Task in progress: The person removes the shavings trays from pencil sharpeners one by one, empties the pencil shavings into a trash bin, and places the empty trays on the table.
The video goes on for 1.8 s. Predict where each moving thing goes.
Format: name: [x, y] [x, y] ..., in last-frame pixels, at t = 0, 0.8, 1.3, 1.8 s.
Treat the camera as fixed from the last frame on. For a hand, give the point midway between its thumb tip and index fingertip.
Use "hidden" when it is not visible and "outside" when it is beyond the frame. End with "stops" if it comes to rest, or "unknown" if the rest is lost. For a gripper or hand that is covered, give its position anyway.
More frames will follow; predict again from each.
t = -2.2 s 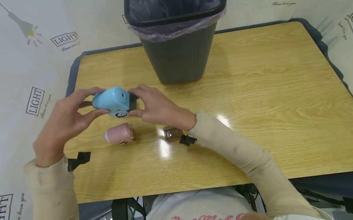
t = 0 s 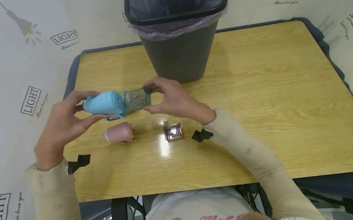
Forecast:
blue pencil sharpener: [106, 105] [102, 108] [105, 111] [109, 112]
translucent blue shavings tray: [137, 99] [148, 90] [155, 82] [154, 59]
left hand: [104, 108] [101, 110] [105, 112] [110, 113]
right hand: [146, 100] [157, 92] [165, 83] [166, 65]

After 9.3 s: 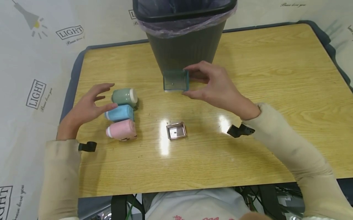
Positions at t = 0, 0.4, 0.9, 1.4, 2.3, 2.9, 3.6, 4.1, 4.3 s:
translucent blue shavings tray: [176, 81] [174, 91] [172, 101] [174, 109] [173, 114] [173, 114] [173, 115] [177, 105] [177, 105]
green pencil sharpener with white cap: [125, 97] [125, 97] [125, 97] [125, 97] [125, 97] [125, 97] [124, 95] [125, 86] [127, 82]
left hand: [119, 96] [122, 95] [123, 93] [127, 94] [128, 96] [128, 96] [127, 92] [126, 82] [127, 78]
right hand: [184, 86] [181, 95] [179, 103] [181, 109] [180, 113] [180, 113] [181, 113] [181, 97] [179, 92]

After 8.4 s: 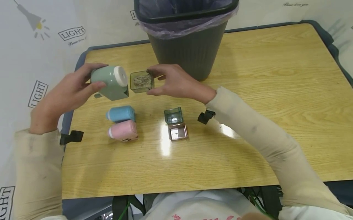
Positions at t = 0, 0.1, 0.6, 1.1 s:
translucent olive-green shavings tray: [142, 81] [143, 81] [149, 80] [154, 76]
right hand: [149, 83] [150, 84] [156, 83] [163, 78]

